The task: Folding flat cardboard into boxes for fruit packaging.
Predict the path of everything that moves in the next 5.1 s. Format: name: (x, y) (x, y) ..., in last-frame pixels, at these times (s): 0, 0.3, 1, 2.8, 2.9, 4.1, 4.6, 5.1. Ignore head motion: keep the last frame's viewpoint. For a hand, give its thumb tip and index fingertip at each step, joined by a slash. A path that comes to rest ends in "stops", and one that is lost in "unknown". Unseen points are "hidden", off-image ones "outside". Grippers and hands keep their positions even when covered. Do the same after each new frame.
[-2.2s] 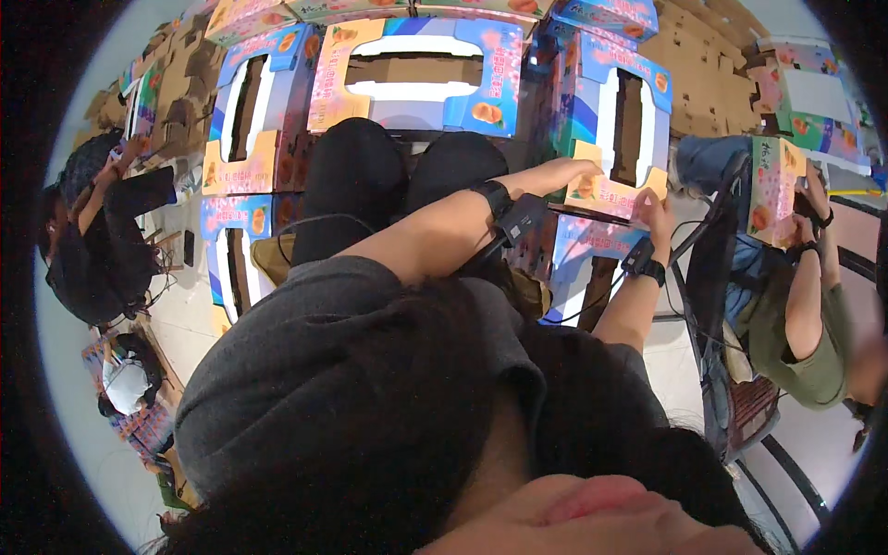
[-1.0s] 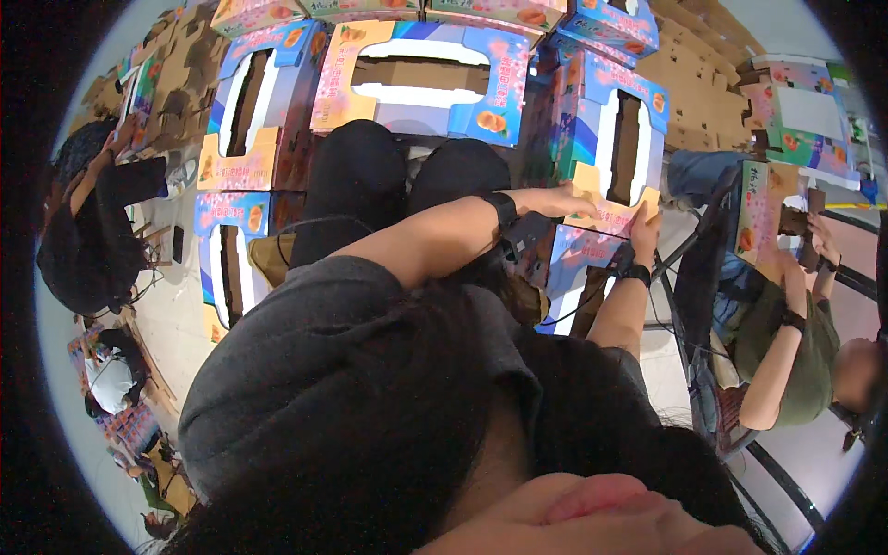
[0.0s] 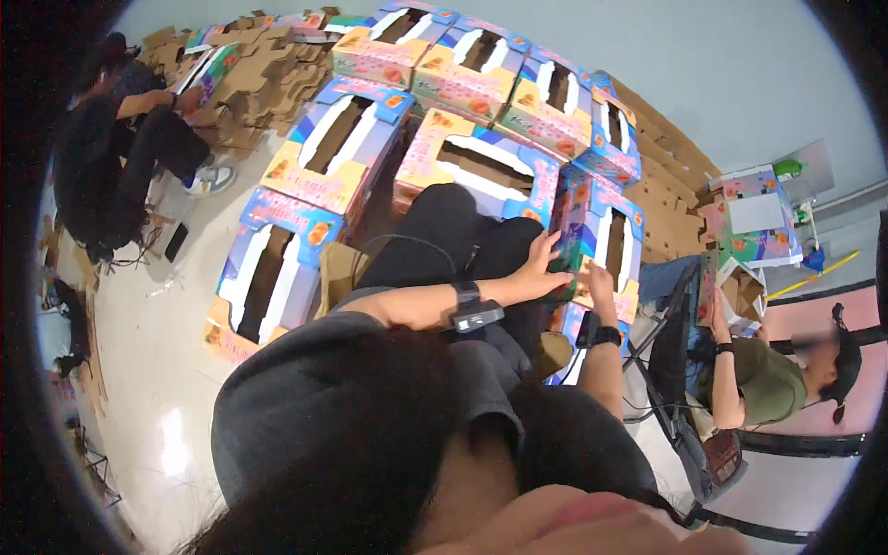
left hand: (565, 274)/(555, 228) (494, 239)/(468, 193) (456, 227)/(450, 187) (339, 238)/(306, 238) (336, 239)/(303, 239) (318, 247)/(291, 247) (368, 198)/(349, 168) (379, 223)/(365, 168)
right hand: (588, 258)/(580, 268) (547, 221)/(546, 218) (467, 217)/(474, 202) (474, 212)/(479, 199) stops

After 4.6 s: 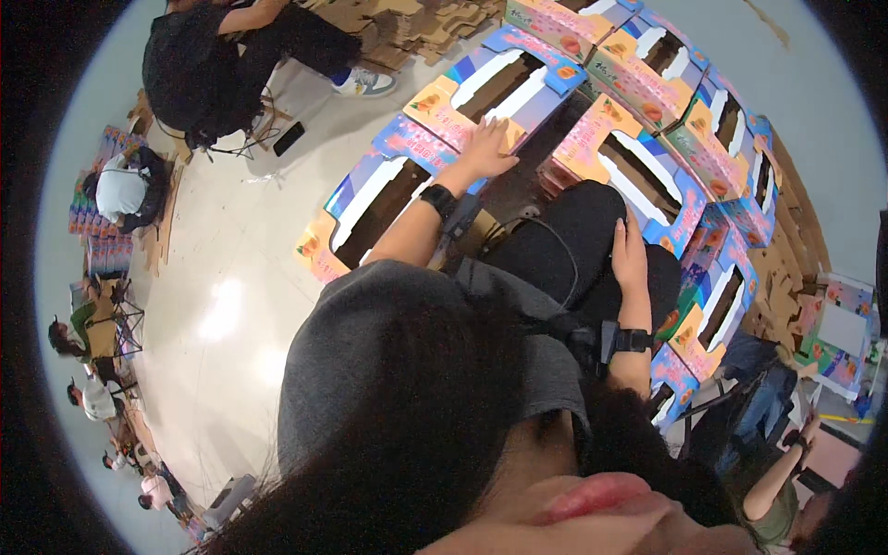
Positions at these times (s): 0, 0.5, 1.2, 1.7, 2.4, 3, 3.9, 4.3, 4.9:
left hand: (516, 160)/(503, 122) (517, 188)/(518, 127) (534, 147)/(519, 106) (557, 125)/(560, 79) (546, 111)/(552, 79) (581, 186)/(599, 158) (627, 166)/(637, 130) (616, 171)/(629, 138) (528, 124)/(512, 92)

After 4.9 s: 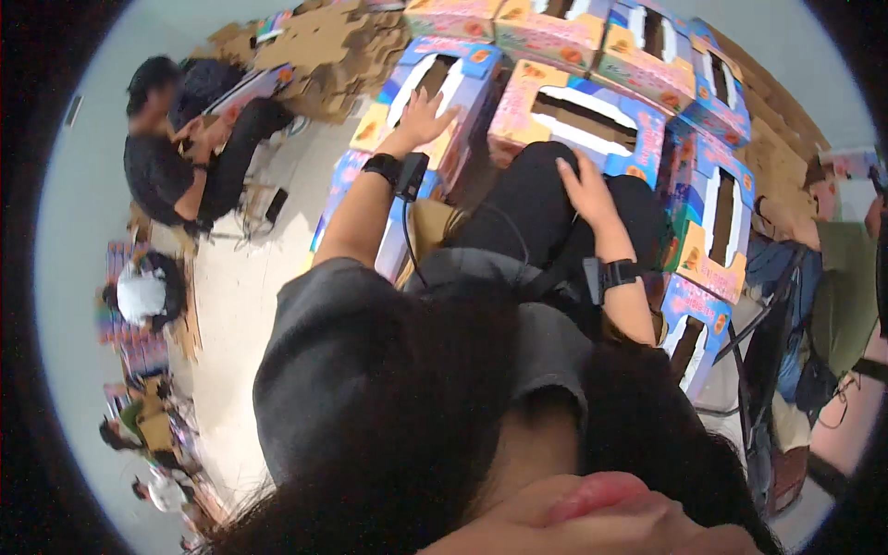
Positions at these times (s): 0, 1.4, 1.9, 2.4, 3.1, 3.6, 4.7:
left hand: (457, 113)/(436, 92) (433, 179)/(386, 158) (378, 156)/(364, 154) (431, 142)/(432, 136) (647, 152)/(646, 154) (663, 184)/(658, 176) (651, 196)/(642, 193)
right hand: (561, 162)/(577, 148) (562, 160)/(576, 145) (566, 165)/(571, 150) (578, 164)/(574, 156) (655, 179)/(656, 175) (677, 139)/(678, 139) (660, 107)/(700, 109)

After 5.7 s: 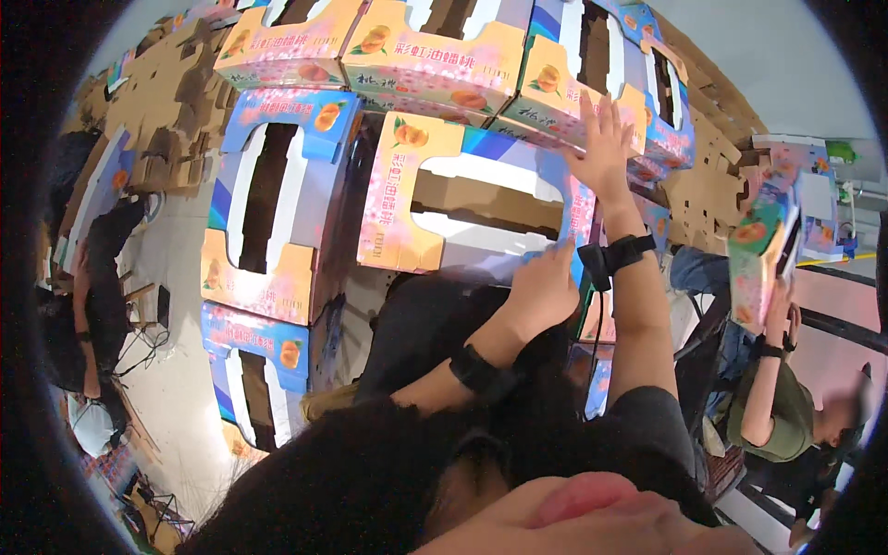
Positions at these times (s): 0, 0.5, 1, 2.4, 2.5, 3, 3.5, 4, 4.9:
left hand: (566, 267)/(566, 250) (566, 273)/(569, 254) (568, 276)/(570, 265) (560, 278)/(564, 271) (562, 285)/(562, 277) (550, 277)/(538, 266) (545, 268)/(533, 263) (546, 268)/(538, 266) (560, 279)/(559, 281)
right hand: (570, 147)/(587, 96) (569, 136)/(583, 85) (565, 134)/(579, 89) (643, 392)/(658, 369) (626, 414)/(644, 393) (552, 412)/(601, 394) (554, 411)/(601, 398) (555, 410)/(602, 395) (560, 398)/(601, 388)

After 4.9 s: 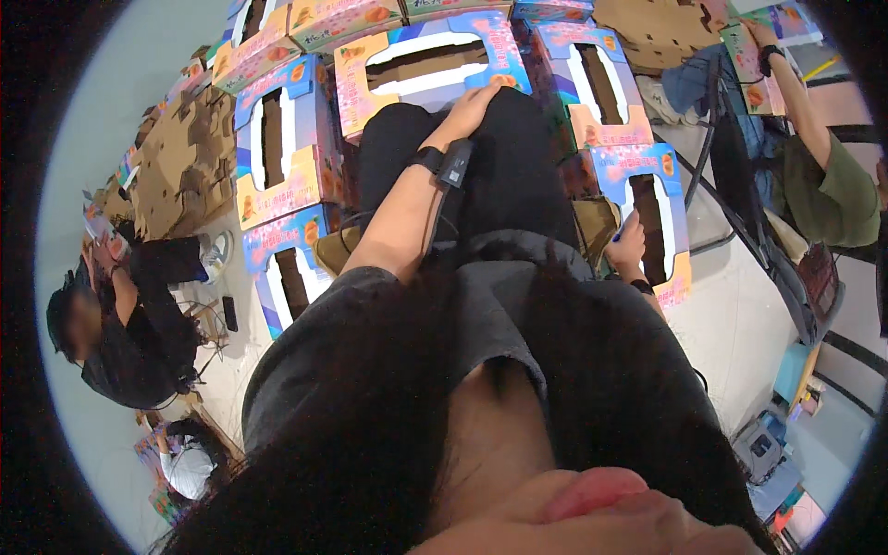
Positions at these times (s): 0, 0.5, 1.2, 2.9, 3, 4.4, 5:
colorful peach carton: (290, 272) (290, 272) (290, 272) (290, 272) (290, 272) (290, 272) (295, 308)
colorful peach carton: (644, 222) (650, 211) (637, 179) stops
left hand: (497, 81)/(509, 92) (408, 60)/(424, 52) (335, 203)/(337, 200) (320, 213)/(314, 219) (308, 221)/(304, 225) (299, 222)/(292, 219) (316, 239)/(313, 252)
right hand: (600, 233)/(637, 210) (613, 234)/(635, 205) (535, 176)/(552, 167) (533, 194)/(555, 190) (555, 234)/(572, 224) (564, 179)/(573, 167) (327, 227)/(323, 208)

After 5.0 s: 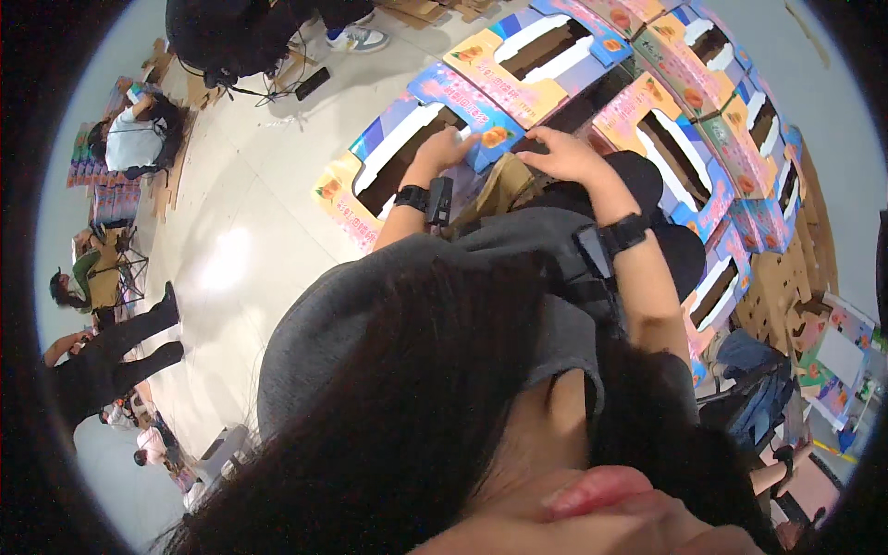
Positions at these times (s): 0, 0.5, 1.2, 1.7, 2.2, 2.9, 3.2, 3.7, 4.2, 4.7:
colorful peach carton: (409, 155) (416, 151) (417, 153) (416, 153) (416, 149) (425, 132) stops
left hand: (481, 138)/(457, 138) (486, 137)/(460, 144) (477, 132)/(457, 144) (476, 129)/(456, 138) (467, 130)/(445, 124) (544, 134)/(535, 97) (545, 140)/(539, 99) (541, 152)/(539, 100) (547, 152)/(536, 97) (544, 142)/(534, 89)
right hand: (524, 154)/(531, 138) (510, 157)/(515, 143) (511, 158)/(513, 140) (520, 164)/(522, 160) (527, 162)/(528, 158) (518, 162)/(528, 133) (524, 175)/(532, 141) (515, 179)/(506, 165) (511, 168)/(505, 160) (683, 179)/(683, 172)

